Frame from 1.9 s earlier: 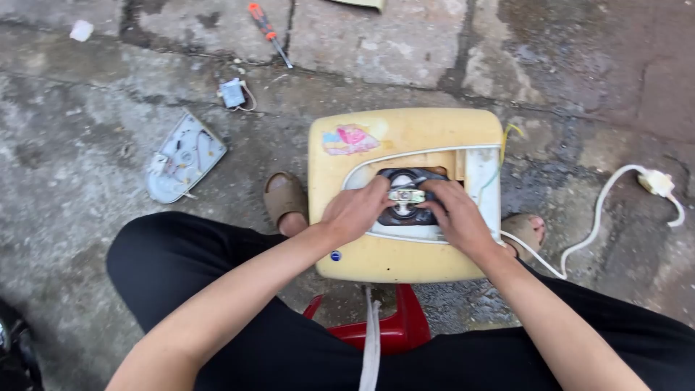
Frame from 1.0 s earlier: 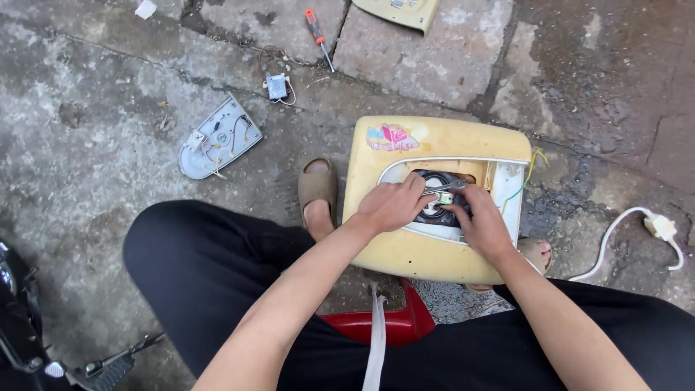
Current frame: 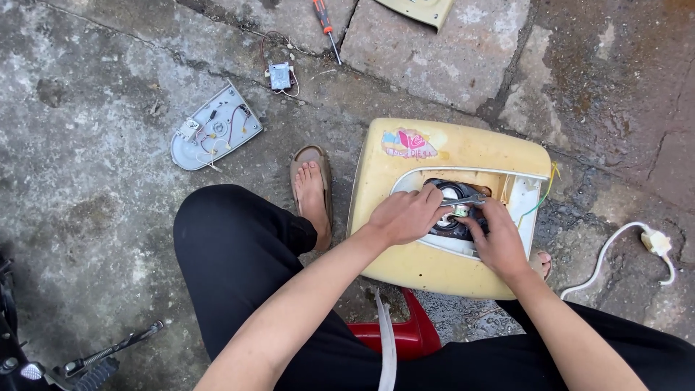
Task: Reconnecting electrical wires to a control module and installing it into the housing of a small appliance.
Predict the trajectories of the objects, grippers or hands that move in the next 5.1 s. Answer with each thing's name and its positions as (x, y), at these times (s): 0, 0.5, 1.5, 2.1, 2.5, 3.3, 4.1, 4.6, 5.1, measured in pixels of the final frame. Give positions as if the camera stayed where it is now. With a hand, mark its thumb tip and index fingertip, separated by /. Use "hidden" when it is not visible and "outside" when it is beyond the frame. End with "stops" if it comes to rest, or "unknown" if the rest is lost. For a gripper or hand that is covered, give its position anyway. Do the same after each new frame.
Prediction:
silver wrench: (453, 202) (468, 127) (234, 217) (234, 217) (234, 217) (234, 217) (234, 217) (234, 217) hidden
brown slide sandal: (311, 185) (311, 185) (311, 185) (310, 175) (287, 157) (284, 188) stops
left hand: (448, 210)/(433, 204) (459, 144)/(450, 147) (265, 200)/(259, 179) (318, 175)/(306, 165) (296, 165)/(292, 158) (280, 187)/(274, 185) (278, 114)/(285, 99) (435, 224)/(444, 195) (438, 218)/(437, 197)
right hand: (462, 219)/(470, 208) (460, 218)/(469, 193) (422, 213)/(447, 191) (421, 216)/(441, 191) (421, 213)/(441, 189) (418, 212)/(443, 190) (467, 229)/(473, 204) (514, 219)/(517, 202) (471, 221)/(470, 204)

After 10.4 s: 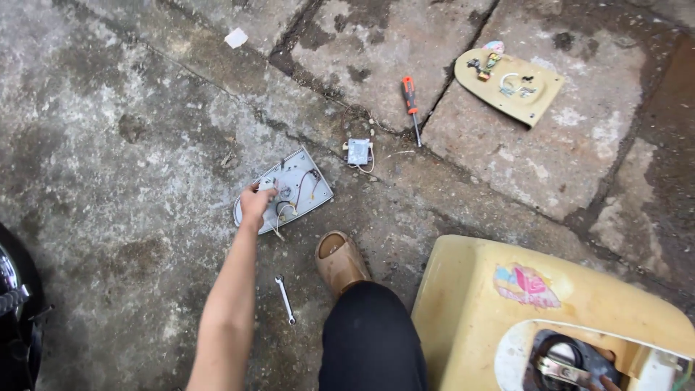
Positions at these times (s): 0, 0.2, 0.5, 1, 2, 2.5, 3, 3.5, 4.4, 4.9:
gray metal thermostat control module: (266, 188) (312, 159) (656, 333) outside outside (647, 384) outside outside outside outside
left hand: (278, 191)/(263, 184) (302, 162)/(322, 144) (612, 383)/(640, 218) outside outside/(645, 381) outside/(618, 370) outside/(614, 377) (572, 378)/(587, 350) (599, 389)/(600, 369) outside/(598, 373)

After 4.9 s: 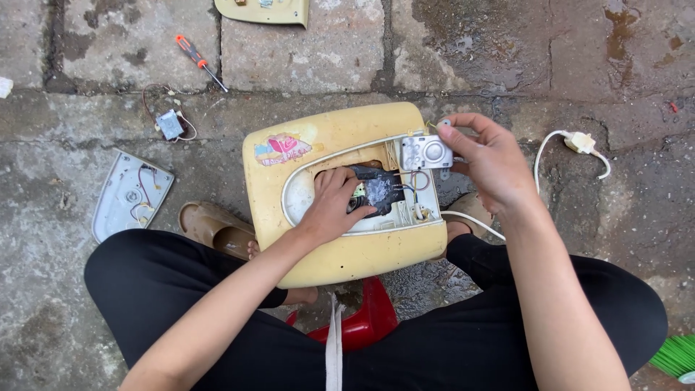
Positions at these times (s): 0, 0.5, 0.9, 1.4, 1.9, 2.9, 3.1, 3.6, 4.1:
gray metal thermostat control module: (427, 152) (389, 179) (380, 180) (380, 183) (381, 186) (391, 186) (388, 186) stops
left hand: (373, 207)/(361, 186) (352, 193)/(358, 180) (343, 170)/(347, 174) (352, 173)/(348, 168) (373, 195)/(374, 177) (391, 193)/(382, 184) (392, 194)/(383, 182) (380, 188)/(380, 186) (384, 191)/(380, 170)
right hand: (442, 127)/(440, 125) (395, 153)/(396, 164) (395, 165)/(394, 201) (401, 204)/(402, 200) (413, 186)/(411, 185) (417, 190)/(419, 180) (401, 196)/(397, 180) (389, 198)/(390, 175) (392, 197)/(387, 176)

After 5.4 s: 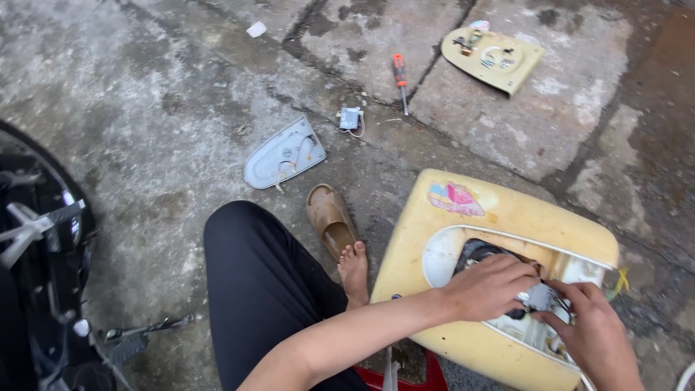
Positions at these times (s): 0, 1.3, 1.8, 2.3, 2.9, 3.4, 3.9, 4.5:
gray metal thermostat control module: (538, 296) hidden hidden hidden hidden hidden hidden (552, 296)
beige plastic cover holding small parts: (493, 59) (496, 55) (495, 56) (526, 69) (613, 99) (683, 228) (635, 276) (648, 270)
left hand: (522, 310)/(536, 282) (496, 93)/(492, 98) (494, 90)/(491, 95) (504, 100)/(505, 102) (559, 142)/(562, 140) (604, 232)/(602, 231) (575, 269)/(569, 267) (591, 208)/(593, 203)
right hand: (535, 315)/(548, 283) (518, 338)/(510, 313) unknown

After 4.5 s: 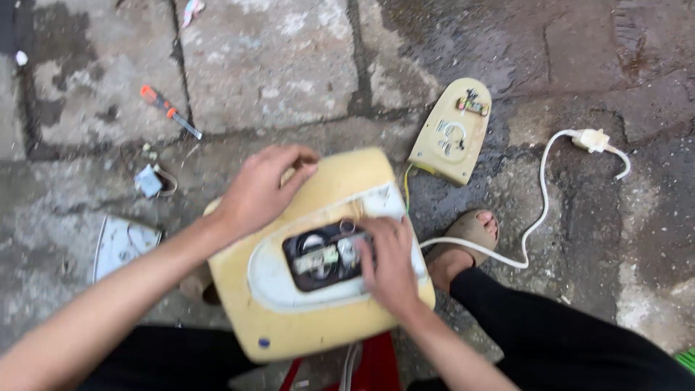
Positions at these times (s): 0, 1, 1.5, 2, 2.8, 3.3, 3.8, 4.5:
left hand: (313, 168)/(318, 157) (355, 262)/(352, 234) (354, 261)/(351, 236) (354, 263)/(352, 238) (353, 262)/(352, 237) (355, 267)/(350, 236) (324, 250)/(319, 225) (302, 254)/(304, 244)
right hand: (359, 242)/(358, 223) (402, 236)/(404, 231) (395, 242)/(391, 230) (395, 244)/(391, 230) (392, 251)/(383, 238) (392, 252)/(383, 238) (388, 253)/(381, 236) (367, 259)/(359, 234)

